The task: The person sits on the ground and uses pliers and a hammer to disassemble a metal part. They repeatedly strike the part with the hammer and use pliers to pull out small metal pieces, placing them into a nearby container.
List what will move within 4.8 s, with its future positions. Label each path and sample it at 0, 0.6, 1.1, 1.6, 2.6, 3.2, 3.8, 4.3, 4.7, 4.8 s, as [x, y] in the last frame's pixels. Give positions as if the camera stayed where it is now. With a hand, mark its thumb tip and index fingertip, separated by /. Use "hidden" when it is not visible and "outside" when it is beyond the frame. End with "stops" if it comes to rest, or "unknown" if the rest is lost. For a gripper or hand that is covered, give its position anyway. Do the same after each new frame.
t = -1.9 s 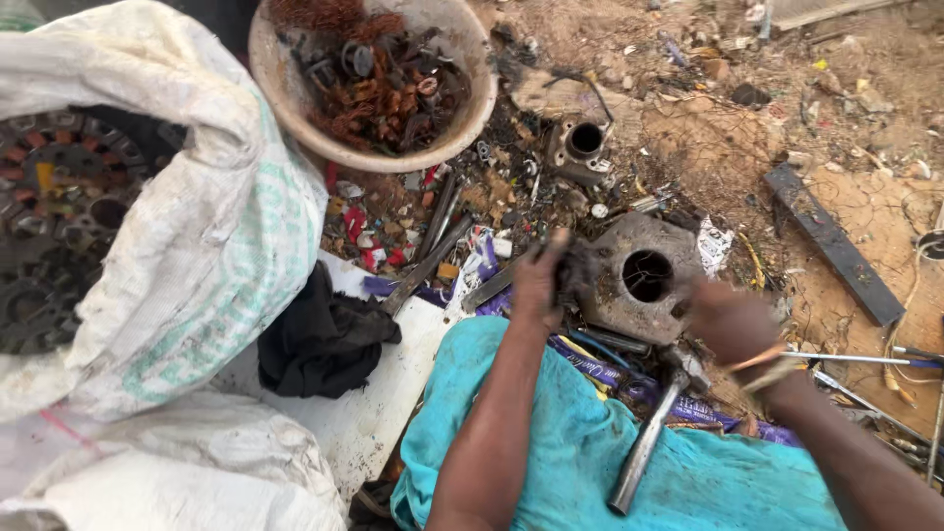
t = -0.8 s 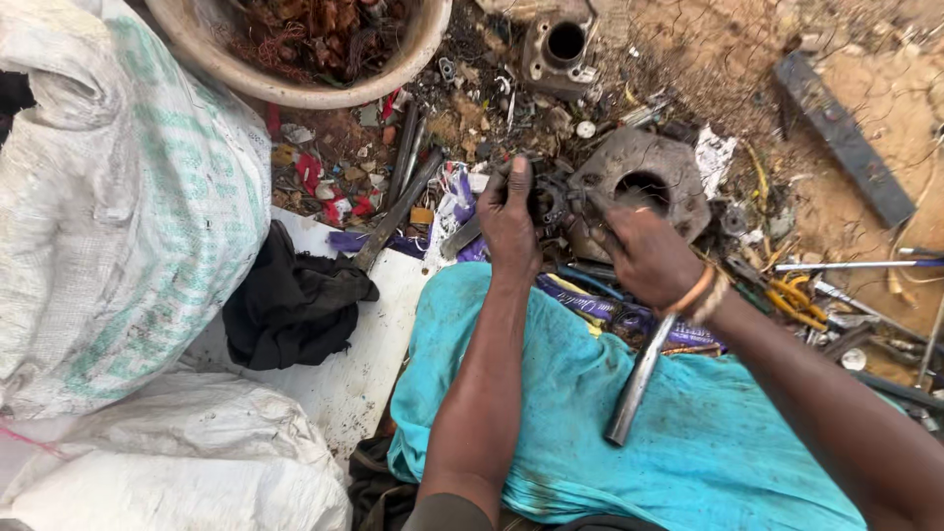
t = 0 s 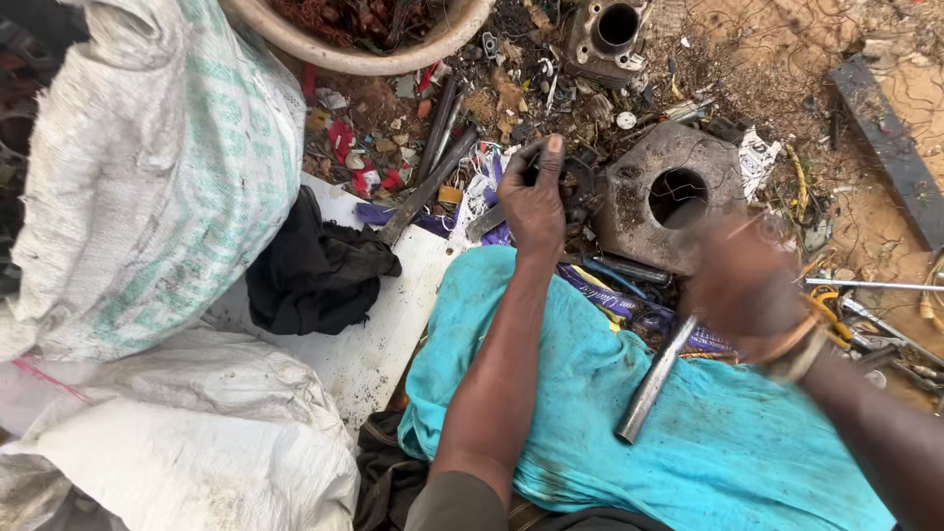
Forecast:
dark round motor stator: [558, 183] [567, 187] [568, 185] [562, 180] [584, 185] [538, 172] [561, 173] [565, 192] [587, 191] [575, 194]
black cloth: [316, 271] [316, 271] [316, 271] [316, 271] [316, 271] [316, 271] [316, 271] [328, 274] [362, 320] [300, 339]
thin copper wire strand: [701, 229] [615, 216] [609, 266] [753, 160] [689, 176] [689, 203] hidden hidden hidden hidden
left hand: [550, 148]/[544, 141] [561, 152]/[561, 147] [563, 146]/[561, 144] [548, 143]/[549, 143] [570, 140]/[571, 136] [522, 145]/[526, 146] [560, 143]/[556, 145] [548, 155]/[556, 159] [575, 150]/[552, 165] [564, 158]/[568, 170]
right hand: [690, 261]/[666, 235] [631, 249]/[618, 225] [639, 294]/[634, 285] [742, 192]/[745, 168] [695, 225]/[680, 196] [683, 226]/[669, 196] [680, 322]/[697, 277] [348, 303]/[323, 299] [353, 324]/[358, 313] [367, 363]/[299, 341]

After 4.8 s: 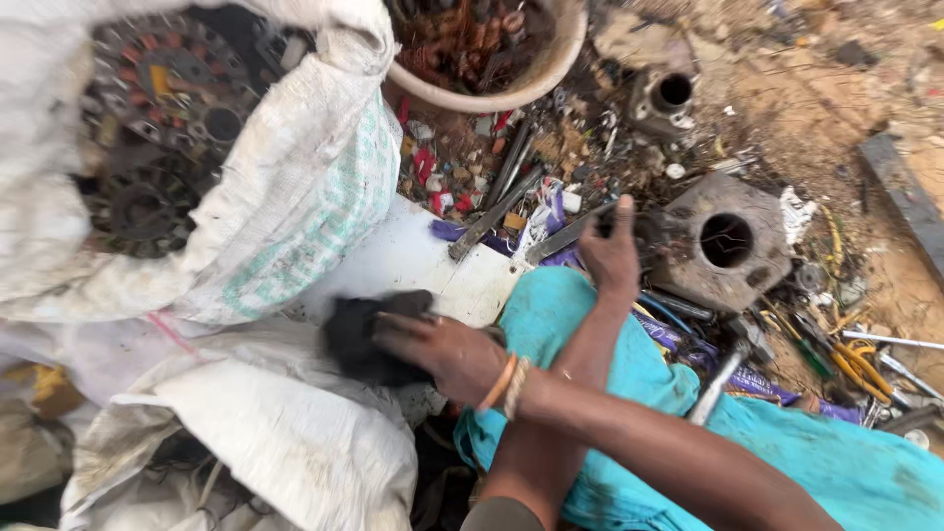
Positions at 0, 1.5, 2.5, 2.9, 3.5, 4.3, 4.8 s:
dark round motor stator: [631, 233] [609, 245] [621, 253] [645, 237] [647, 234] [639, 225] [652, 229]
black cloth: [378, 338] [393, 315] stops
thin copper wire strand: hidden hidden hidden [682, 283] [667, 279] [707, 238] [673, 262]
left hand: [626, 199]/[624, 213] [639, 215]/[613, 205] [633, 224]/[623, 213] [664, 222]/[652, 211] [666, 206]/[649, 201] [656, 184]/[643, 181] [678, 199]/[652, 195]
right hand: [438, 366]/[382, 337] outside [735, 370]/[748, 335] [682, 307]/[674, 283] [682, 319]/[666, 291] [686, 288]/[710, 235] [676, 274]/[673, 265]

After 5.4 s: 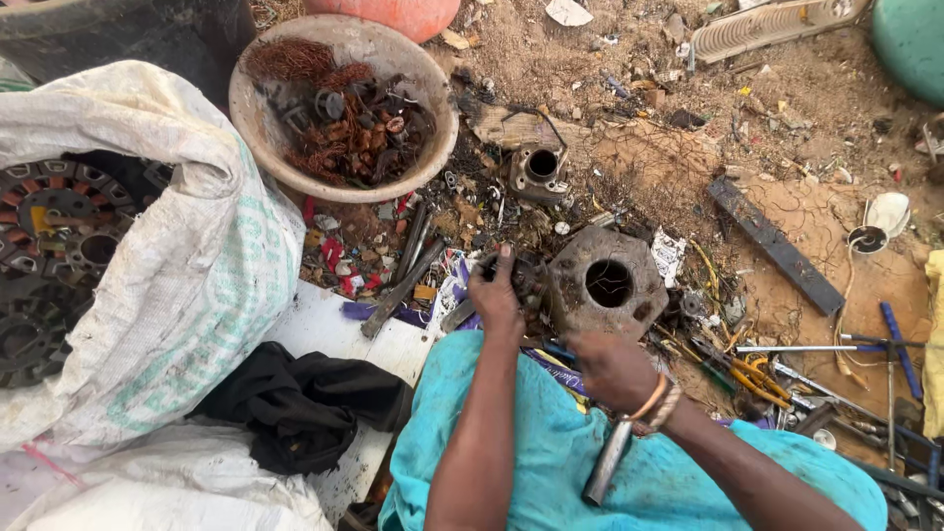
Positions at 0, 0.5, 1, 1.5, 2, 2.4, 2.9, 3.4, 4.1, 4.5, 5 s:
thin copper wire strand: [566, 336] [636, 283] [663, 264] [558, 274] [592, 289] [635, 261] [601, 269] [569, 323] [634, 304] [560, 310] [560, 348]
right hand: [592, 342]/[575, 327] [651, 294]/[634, 286] [678, 280]/[667, 254] [565, 295]/[557, 269] [591, 305]/[586, 298] [644, 273]/[638, 273] [623, 305]/[614, 266] [589, 325]/[578, 323] [636, 327]/[627, 311] [566, 320]/[558, 292] [594, 344]/[579, 335]

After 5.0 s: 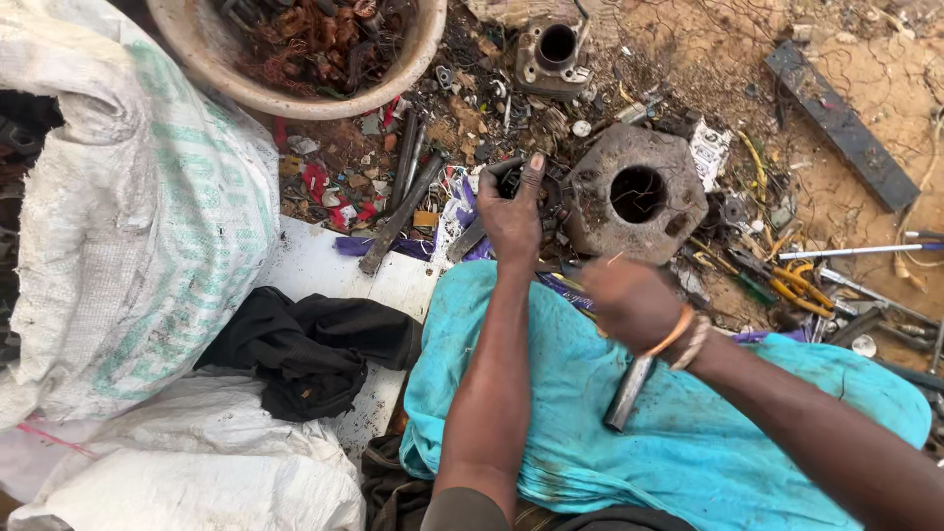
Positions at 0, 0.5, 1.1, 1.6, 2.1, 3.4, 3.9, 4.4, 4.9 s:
dark round motor stator: [529, 190] [496, 193] [500, 197] [487, 199] [511, 197] [545, 193] stops
thin copper wire strand: [581, 268] hidden hidden hidden hidden [617, 227] [571, 282] [589, 221] [600, 244]
left hand: [537, 158]/[522, 159] [488, 163]/[482, 165] [480, 165]/[480, 173] [461, 172]/[458, 176] [499, 168]/[491, 172] [555, 167]/[543, 164] stops
right hand: [620, 263]/[602, 253] [666, 272]/[650, 245] [834, 301]/[885, 280] [819, 98]/[850, 70] [792, 143]/[890, 90] [629, 248]/[613, 238] [624, 282]/[593, 269] [587, 238]/[585, 217] [618, 258]/[602, 246]

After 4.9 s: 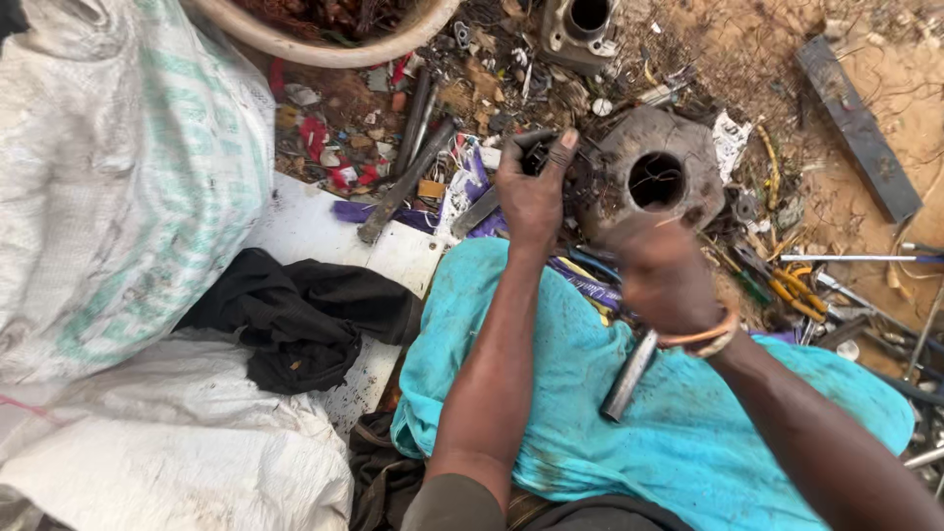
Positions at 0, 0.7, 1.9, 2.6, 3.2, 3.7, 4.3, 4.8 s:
thin copper wire strand: [614, 229] [622, 170] [609, 204] [589, 250] [658, 172] [599, 227] [567, 277] [596, 206]
left hand: [568, 140]/[554, 138] [568, 138]/[556, 135] [572, 144]/[560, 140] [548, 137]/[539, 139] [558, 138]/[545, 136] [563, 139]/[551, 132] [549, 140]/[533, 136] [560, 143]/[547, 138]
right hand: [632, 245]/[616, 231] [635, 217]/[637, 172] [614, 219]/[614, 203] [624, 249]/[614, 246] [659, 222]/[653, 187] [623, 248]/[620, 244] [616, 276]/[598, 264] [593, 231]/[595, 201]

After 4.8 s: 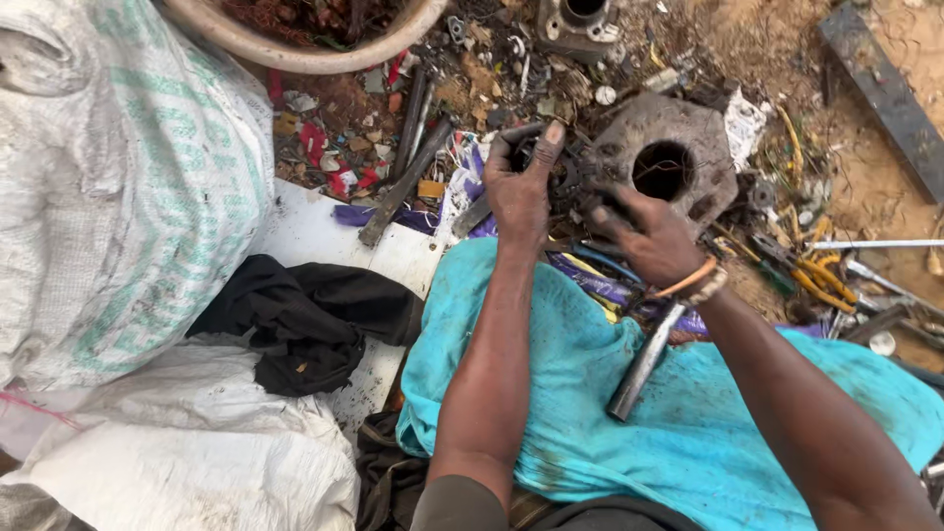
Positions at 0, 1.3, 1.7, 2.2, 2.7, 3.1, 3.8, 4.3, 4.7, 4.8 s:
thin copper wire strand: [599, 198] [633, 160] [592, 216] [650, 167] [603, 172] [619, 207] [653, 172] [621, 163] [594, 212] [619, 201]
right hand: [596, 224]/[598, 192] [646, 208]/[641, 166] [630, 232]/[610, 220] [633, 215]/[617, 199] [616, 196]/[614, 163] [624, 221]/[615, 220] [651, 208]/[642, 208] [626, 196]/[629, 170] [611, 245]/[594, 238] [617, 228]/[606, 222]

